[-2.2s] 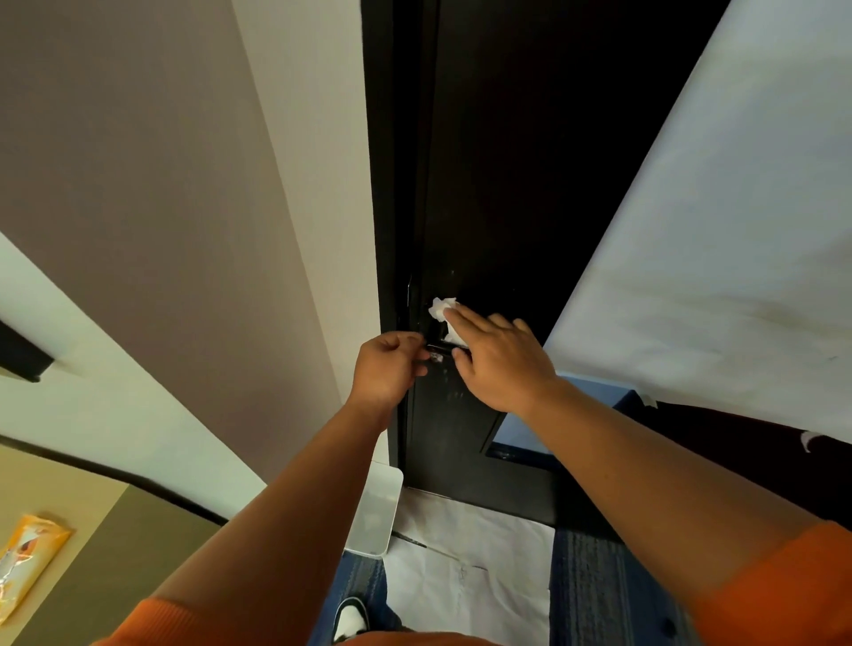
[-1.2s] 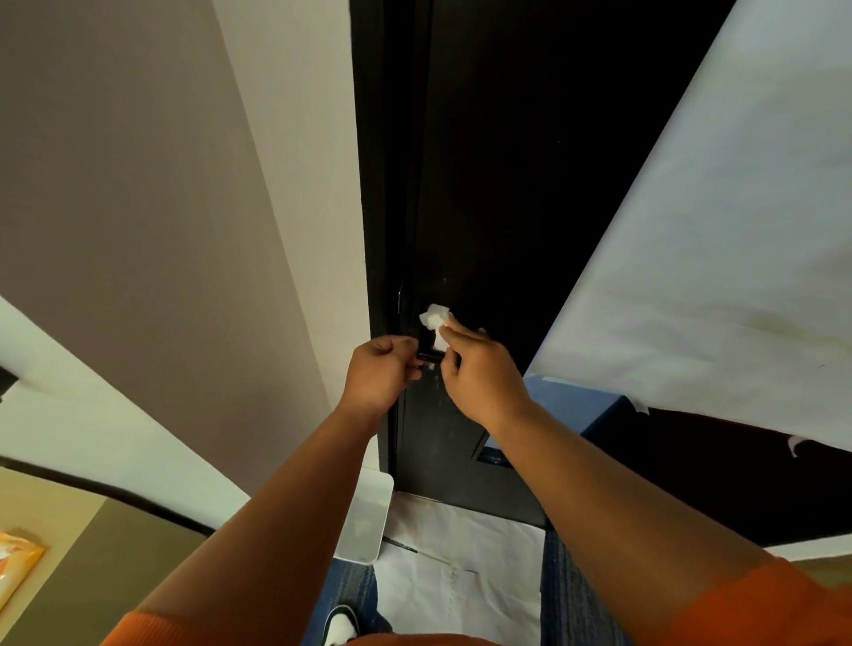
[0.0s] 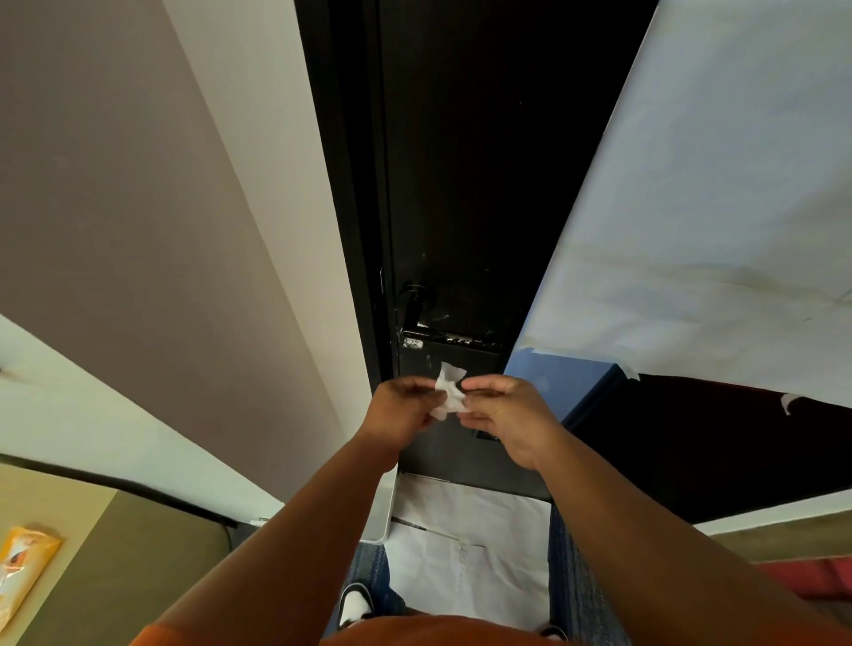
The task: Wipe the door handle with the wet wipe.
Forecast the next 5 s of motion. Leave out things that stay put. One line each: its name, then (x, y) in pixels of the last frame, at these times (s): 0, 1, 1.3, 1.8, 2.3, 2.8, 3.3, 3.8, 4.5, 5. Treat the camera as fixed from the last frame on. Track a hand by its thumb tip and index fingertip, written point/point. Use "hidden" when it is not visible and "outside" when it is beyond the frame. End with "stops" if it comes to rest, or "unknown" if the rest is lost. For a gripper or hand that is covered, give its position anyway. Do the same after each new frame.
white wet wipe: (450, 390) (432, 401) (429, 409) (420, 389) (449, 367) (424, 361) (425, 355) (416, 353) (413, 345) (408, 340)
left hand: (445, 394)/(445, 388) (409, 398)/(409, 391) (408, 405)/(405, 395) (409, 377)/(414, 376) (399, 358)/(404, 358) (405, 346)/(410, 346) (399, 348)/(407, 348) (402, 356)/(408, 347) stops
right hand: (463, 403)/(461, 387) (452, 381)/(452, 381) (442, 396)/(446, 385) (433, 395)/(433, 398) (466, 359)/(469, 353) (434, 350)/(436, 348) (429, 361)/(428, 349) (433, 357)/(427, 349) (428, 365)/(422, 333) (424, 363)/(415, 333)

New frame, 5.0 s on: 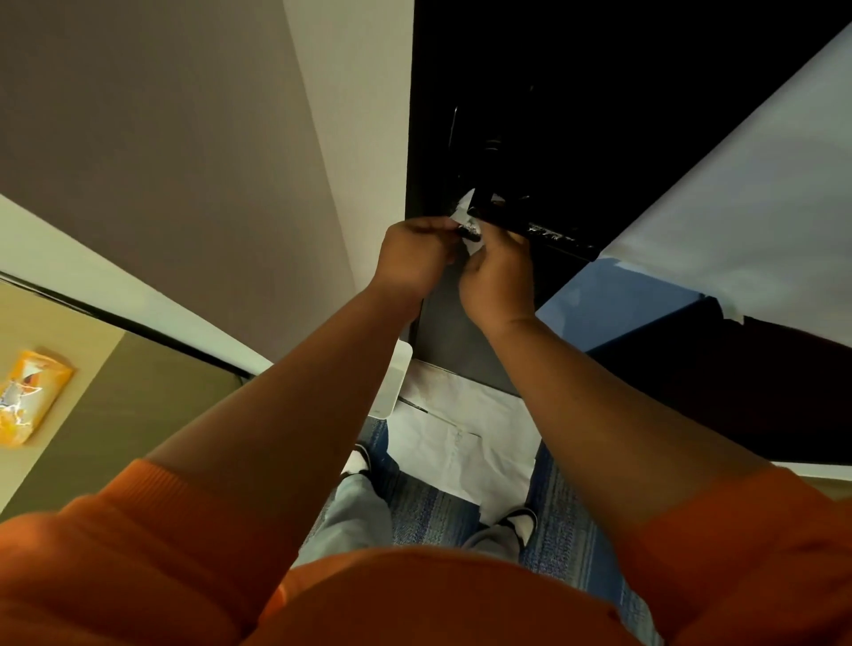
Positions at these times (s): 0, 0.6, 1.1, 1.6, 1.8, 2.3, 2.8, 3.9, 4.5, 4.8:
white wet wipe: (467, 220) (459, 236) (445, 238) (428, 231) (405, 215) (430, 219) (456, 198) (516, 237) (494, 224) (499, 222)
left hand: (450, 238)/(462, 224) (436, 247)/(442, 234) (426, 263)/(434, 257) (425, 243)/(422, 255) (420, 241)/(421, 240) (444, 226)/(459, 241) (467, 212)/(473, 207) (485, 220)/(476, 203) (468, 216)/(475, 203) (474, 216)/(483, 210)
right hand: (481, 253)/(477, 213) (495, 238)/(475, 236) (479, 240)/(469, 237) (460, 271)/(462, 263) (486, 257)/(500, 227) (497, 270)/(497, 231) (488, 260)/(487, 230) (550, 278)/(553, 253) (534, 266)/(529, 247) (547, 265)/(533, 257)

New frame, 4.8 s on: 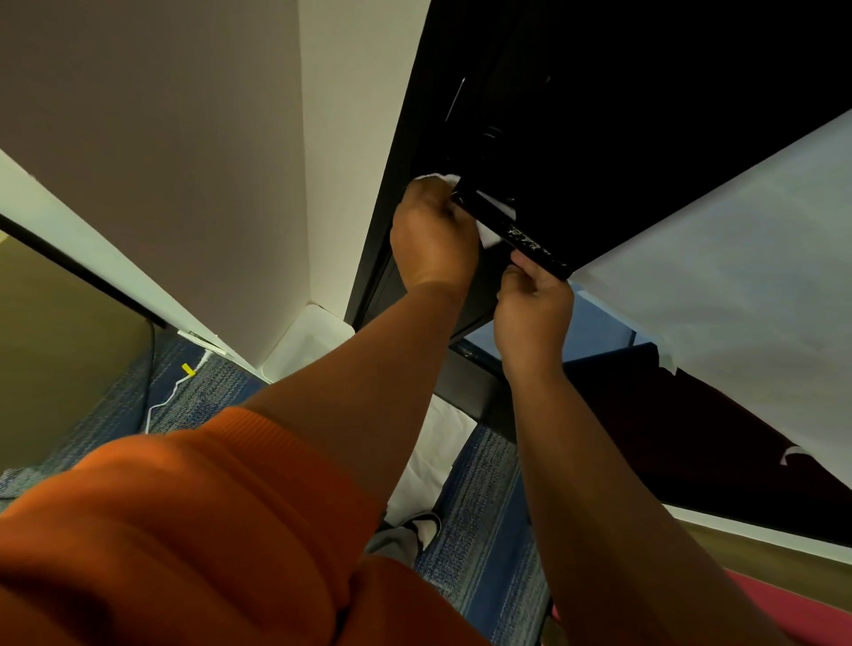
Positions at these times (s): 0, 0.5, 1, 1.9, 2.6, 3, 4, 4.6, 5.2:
white wet wipe: (477, 218) (447, 185) (460, 237) (460, 233) (453, 204) (446, 200) (435, 203) (441, 213) (436, 242)
left hand: (453, 205)/(464, 201) (442, 205)/(445, 187) (474, 281)/(474, 270) (428, 217)/(441, 209) (399, 227)/(416, 223) (396, 226)/(411, 223) (415, 220)/(430, 220) (419, 228)/(433, 228) (410, 226)/(426, 223)
right hand: (514, 275)/(503, 263) (515, 279)/(512, 261) (480, 287)/(480, 253) (466, 228)/(460, 225) (472, 221)/(456, 212) (454, 219)/(458, 206) (444, 211)/(443, 198) (459, 223)/(459, 210) (443, 237)/(435, 233)

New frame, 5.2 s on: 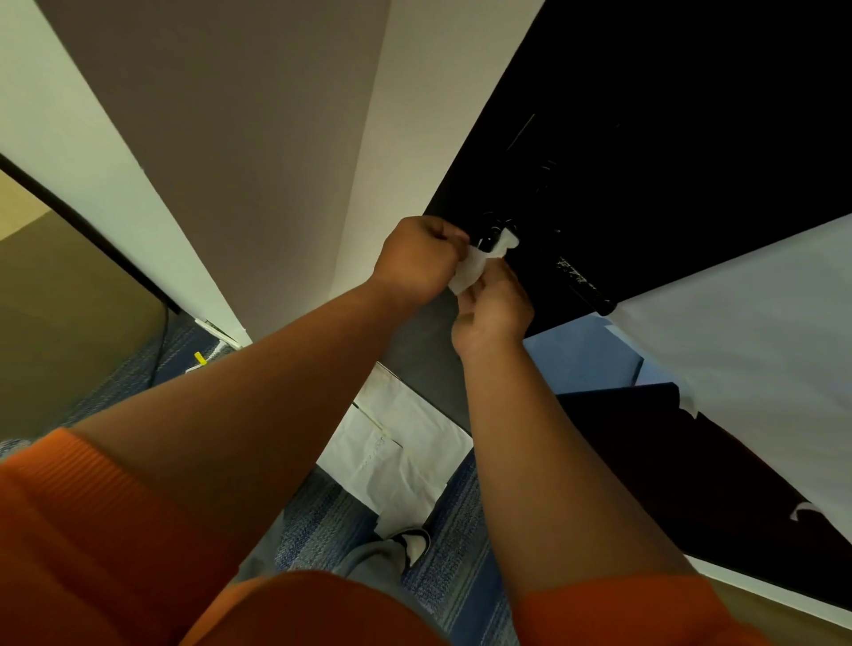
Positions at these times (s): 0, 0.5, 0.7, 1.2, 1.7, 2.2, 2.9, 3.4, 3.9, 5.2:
white wet wipe: (478, 264) (475, 233) (473, 221) (487, 287) (478, 292) (484, 335) (491, 337) (491, 301) (482, 249) (494, 259)
left hand: (456, 246)/(472, 245) (464, 228)/(474, 233) (446, 224)/(454, 235) (485, 275)/(481, 287) (448, 274)/(448, 263) (498, 312)/(501, 309) (494, 306)/(488, 307) (438, 261)/(445, 258) (444, 222)/(465, 216) (454, 243)/(467, 240)
right hand: (484, 259)/(476, 254) (483, 219)/(459, 213) (495, 234)/(468, 230) (483, 293)/(467, 284) (513, 297)/(509, 295) (503, 301)/(507, 276) (497, 310)/(484, 310) (504, 287)/(498, 285) (479, 263)/(485, 245) (493, 253)/(489, 247)

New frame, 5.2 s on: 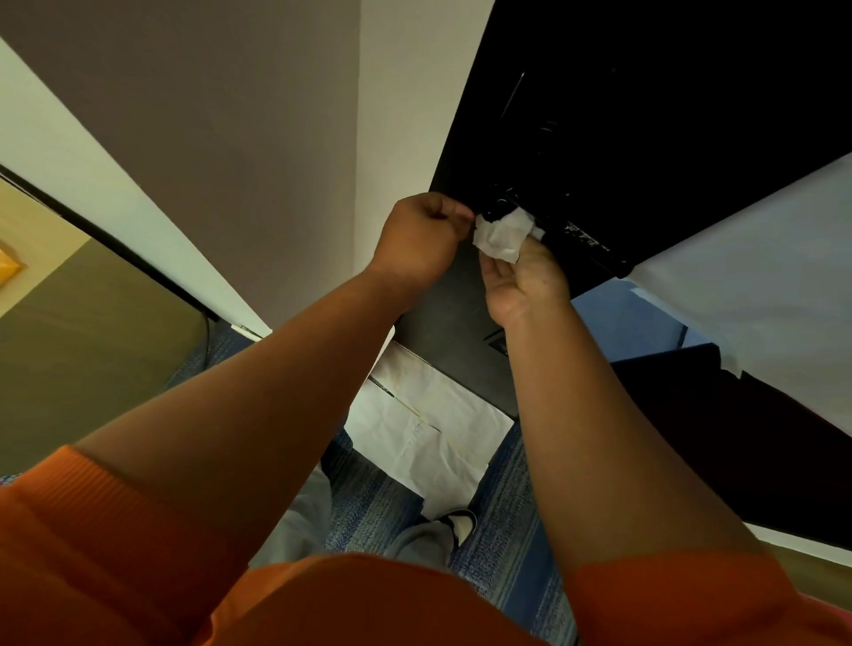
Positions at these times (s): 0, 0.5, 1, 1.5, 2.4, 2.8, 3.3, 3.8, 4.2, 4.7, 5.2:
white wet wipe: (505, 233) (490, 225) (488, 217) (486, 210) (470, 227) (486, 216) (484, 207) (439, 246) (450, 217) (482, 182) (526, 182)
left hand: (458, 222)/(471, 217) (451, 219)/(464, 217) (448, 223)/(462, 220) (445, 235)/(455, 238) (463, 233)/(468, 237) (492, 206)/(494, 219) (483, 196)/(487, 215) (423, 242)/(439, 255) (437, 221)/(444, 249) (495, 205)/(495, 201) (519, 213)/(522, 196)
right hand: (502, 227)/(498, 221) (490, 212)/(484, 205) unknown

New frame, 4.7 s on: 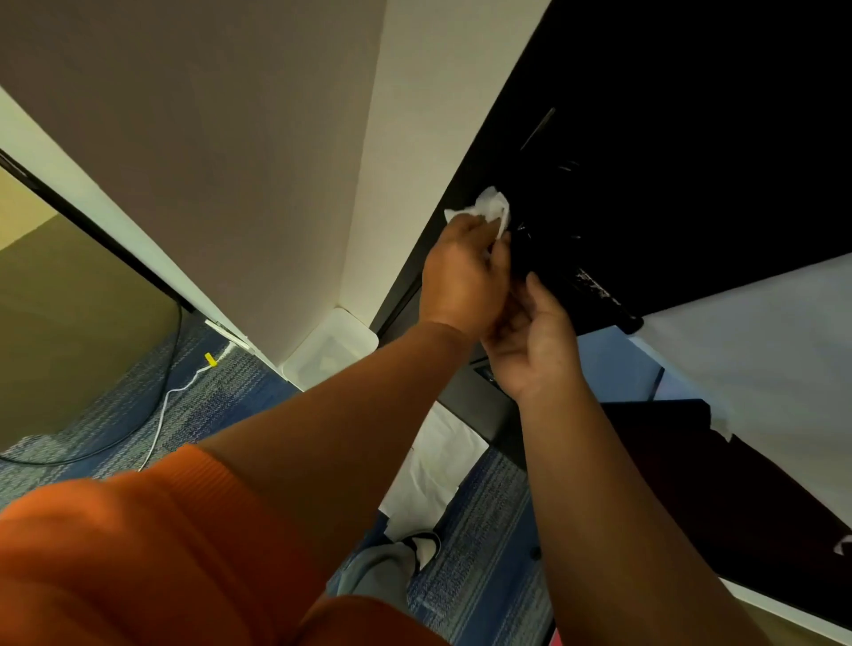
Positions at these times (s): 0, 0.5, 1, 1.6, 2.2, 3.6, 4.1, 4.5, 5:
white wet wipe: (486, 209) (531, 215) (517, 292) (513, 256) (509, 253) (488, 259) stops
left hand: (497, 235)/(496, 230) (521, 247)/(525, 229) (502, 347)/(507, 333) (487, 238)/(487, 239) (483, 238)/(484, 247) (476, 244)/(489, 241) (488, 221)/(481, 247) (484, 240)/(491, 240) (481, 238)/(489, 241)
right hand: (525, 277)/(497, 275) (553, 303)/(526, 300) (516, 316)/(511, 309) (512, 266)/(516, 253) (502, 254)/(517, 236) (502, 250)/(491, 238) (504, 255)/(501, 254) (504, 249)/(500, 247) (494, 247)/(499, 245)

